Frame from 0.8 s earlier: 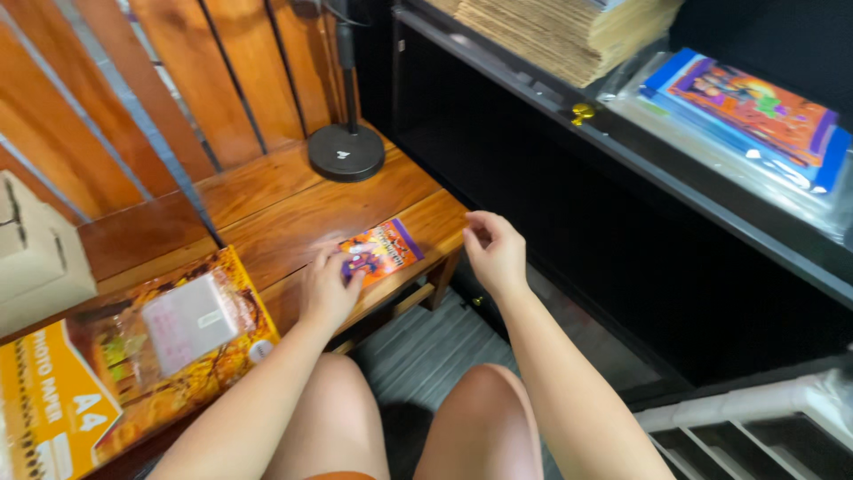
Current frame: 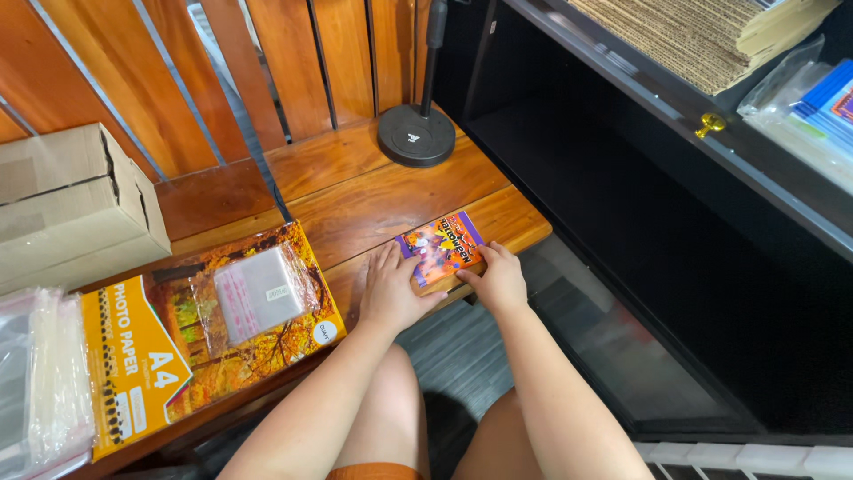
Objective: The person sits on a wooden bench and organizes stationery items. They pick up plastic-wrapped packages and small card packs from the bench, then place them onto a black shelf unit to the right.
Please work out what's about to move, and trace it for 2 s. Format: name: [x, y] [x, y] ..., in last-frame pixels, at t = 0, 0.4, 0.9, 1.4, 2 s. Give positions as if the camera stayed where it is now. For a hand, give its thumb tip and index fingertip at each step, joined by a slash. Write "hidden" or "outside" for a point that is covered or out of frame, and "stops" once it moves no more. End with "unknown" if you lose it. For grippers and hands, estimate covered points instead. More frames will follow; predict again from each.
left hand: [444, 296]/[419, 258] [443, 298]/[422, 261] [443, 299]/[428, 268] [439, 284]/[421, 254] [395, 257]/[383, 229]
right hand: [458, 275]/[480, 248] [458, 275]/[480, 258] [481, 273]/[497, 264] [493, 264]/[502, 258] [480, 267]/[487, 263]

